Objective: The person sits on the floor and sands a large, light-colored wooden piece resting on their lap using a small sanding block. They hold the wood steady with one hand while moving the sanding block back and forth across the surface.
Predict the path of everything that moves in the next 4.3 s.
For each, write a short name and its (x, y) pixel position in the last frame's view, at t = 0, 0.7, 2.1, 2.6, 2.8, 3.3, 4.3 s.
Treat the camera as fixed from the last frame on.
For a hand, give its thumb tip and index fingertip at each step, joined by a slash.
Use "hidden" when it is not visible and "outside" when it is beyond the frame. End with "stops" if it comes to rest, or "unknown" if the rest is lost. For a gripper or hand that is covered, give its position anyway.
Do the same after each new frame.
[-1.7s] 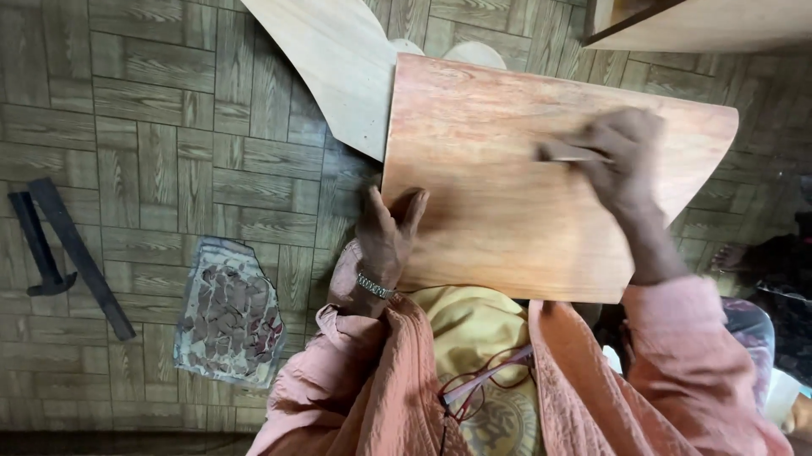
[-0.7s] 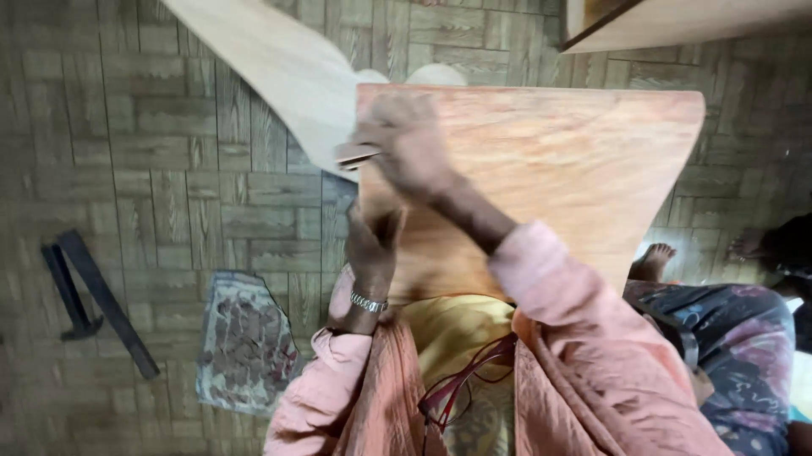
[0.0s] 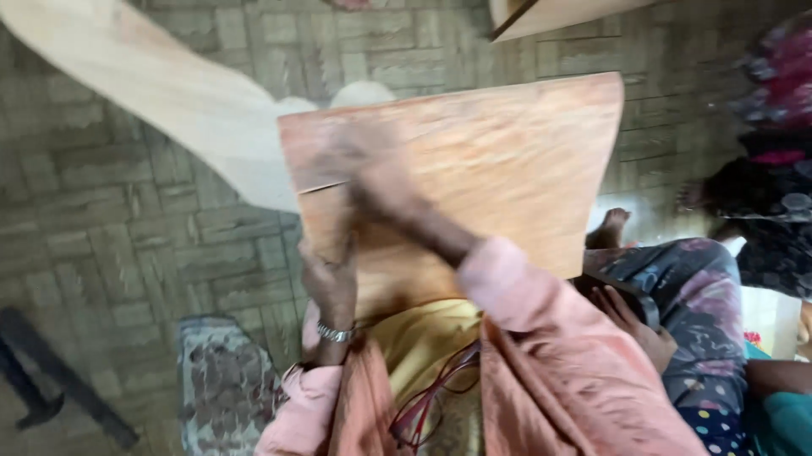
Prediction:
small folded brown sandpaper block: (325, 177) (436, 124) (506, 105) (340, 108) (484, 102) (300, 108) (495, 115)
right hand: (334, 160)/(327, 147) (421, 129)/(437, 115) (490, 65)/(524, 88) (312, 94)/(355, 93) (453, 66)/(483, 80) (276, 96)/(323, 93) (496, 86)/(507, 103)

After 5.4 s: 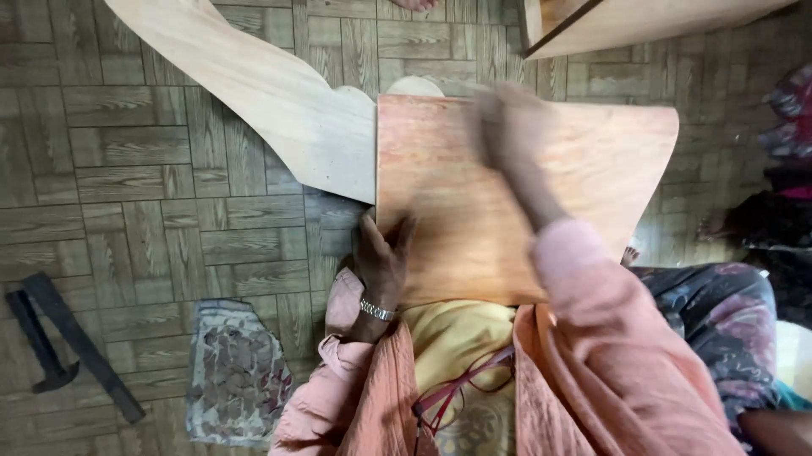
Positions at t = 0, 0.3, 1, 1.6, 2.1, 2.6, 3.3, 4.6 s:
small folded brown sandpaper block: (482, 127) (361, 128) (342, 140) (453, 179) (484, 181) (344, 175) (377, 181) (602, 272)
left hand: (417, 222)/(367, 212) (413, 223)/(376, 213) (377, 234)/(371, 216) (377, 230)/(370, 217) (379, 226)/(374, 210) (373, 230)/(368, 214) (365, 227)/(375, 211) (631, 185)/(673, 149)
right hand: (497, 104)/(495, 96) (372, 118)/(388, 109) (409, 99)/(417, 117) (458, 163)/(461, 150) (477, 162)/(484, 157) (341, 183)/(332, 158) (385, 192)/(369, 172) (680, 271)/(652, 247)

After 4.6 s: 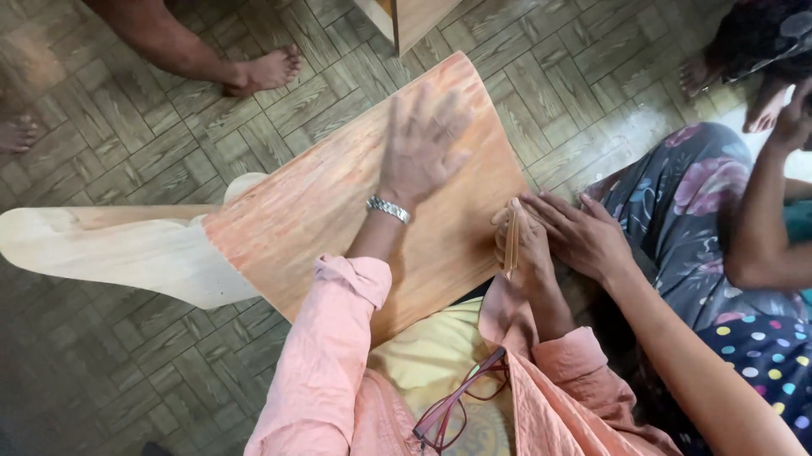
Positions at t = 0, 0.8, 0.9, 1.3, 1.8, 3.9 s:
small folded brown sandpaper block: (510, 238) (462, 204) (481, 216) (534, 229) (443, 214) (376, 221)
left hand: (473, 152)/(473, 107) (352, 219)/(318, 187) (414, 160)/(387, 118) (510, 188)/(510, 153) (304, 226)/(271, 196) (298, 306)/(253, 304)
right hand: (583, 197)/(541, 191) (493, 222)/(501, 192) (530, 235)/(515, 229) (521, 239)/(533, 246) (505, 233)/(489, 213) (468, 221)/(466, 219)

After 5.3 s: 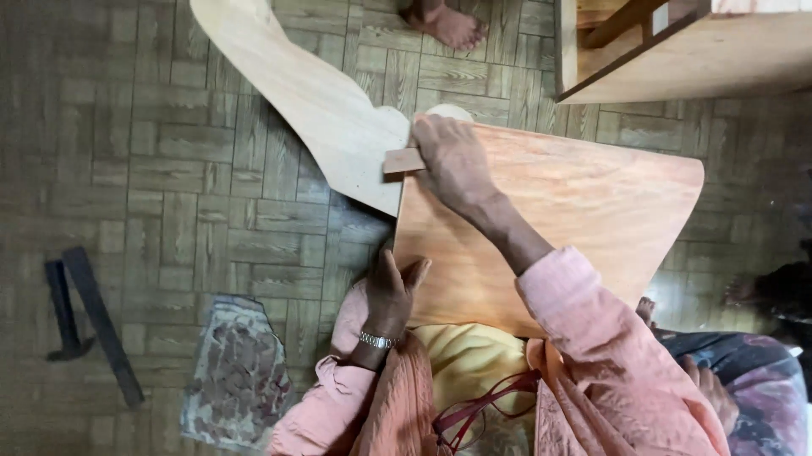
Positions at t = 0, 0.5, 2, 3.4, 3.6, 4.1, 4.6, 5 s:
small folded brown sandpaper block: (405, 161) (574, 208) (584, 218) (387, 211) (402, 143) (482, 242) (471, 233) (411, 194)
left hand: (431, 266)/(395, 257) (431, 269)/(391, 256) (433, 259)/(394, 247) (399, 260)/(385, 236) (413, 256)/(395, 244) (424, 265)/(396, 249) (423, 262)/(392, 252) (430, 255)/(391, 232)
right hand: (421, 173)/(424, 145) (555, 213)/(573, 200) (562, 222)/(583, 212) (404, 203)/(408, 202) (404, 152)/(420, 144) (469, 249)/(485, 231) (470, 237)/(476, 229) (417, 201)/(430, 187)

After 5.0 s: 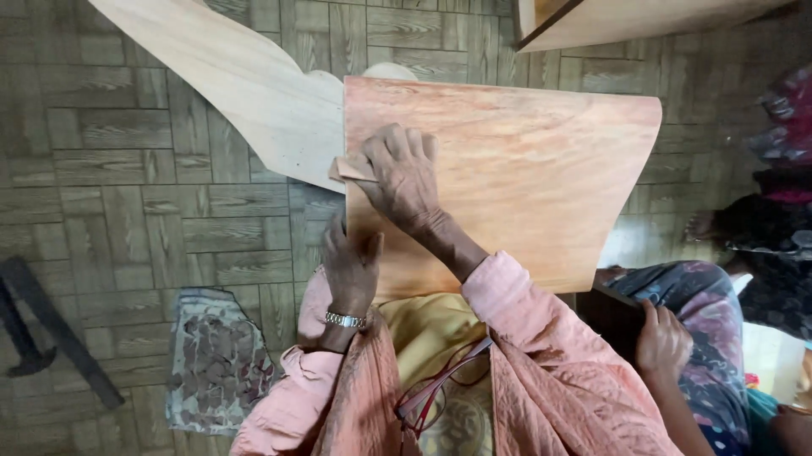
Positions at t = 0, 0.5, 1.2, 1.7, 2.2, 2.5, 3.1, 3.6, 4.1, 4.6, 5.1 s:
small folded brown sandpaper block: (353, 170) (598, 183) (550, 164) (388, 147) (398, 142) (418, 149) (337, 152) (533, 158) (542, 174) (368, 151) (564, 179)
left hand: (383, 233)/(339, 213) (476, 176)/(490, 133) (351, 158)/(340, 125) (347, 159)/(337, 126) (347, 160)/(338, 126) (347, 162)/(336, 128) (342, 161)/(334, 132) (344, 158)/(335, 124) (341, 165)/(339, 131) (325, 176)/(333, 134) (329, 176)/(343, 131)
right hand: (361, 176)/(373, 159) (598, 169)/(614, 172) (508, 164)/(511, 167) (387, 144)/(389, 139) (385, 134)/(403, 140) (415, 144)/(425, 146) (334, 144)/(344, 144) (506, 149)/(518, 152) (532, 162)/(542, 171) (369, 144)/(375, 145) (541, 166)/(555, 178)

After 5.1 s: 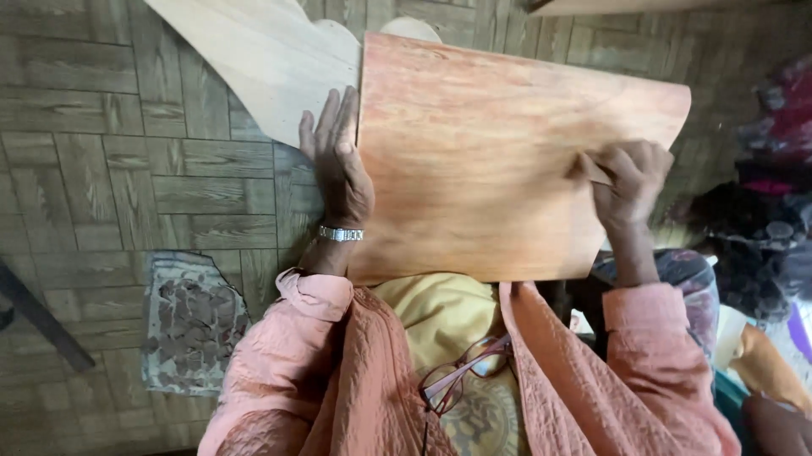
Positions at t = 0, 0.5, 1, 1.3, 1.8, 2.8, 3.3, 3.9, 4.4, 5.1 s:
small folded brown sandpaper block: (591, 168) (471, 157) (402, 140) (479, 153) (349, 163) (409, 198) (551, 203) (578, 208) (523, 222) (589, 235)
left hand: (345, 146)/(359, 93) (336, 145)/(354, 95) (336, 145)/(352, 94) (358, 143)/(353, 103) (334, 165)/(334, 123) (359, 204)/(342, 165) (363, 207)/(325, 199) (362, 208)/(327, 197) (374, 205)/(341, 190) (375, 215)/(353, 186)
right hand: (569, 152)/(580, 167) (470, 151)/(468, 147) (404, 122)/(400, 122) (478, 147)/(472, 144) (370, 172)/(365, 153) (415, 199)/(415, 191) (557, 186)/(544, 163) (629, 202)/(573, 151) (545, 202)/(506, 167) (576, 241)/(580, 226)

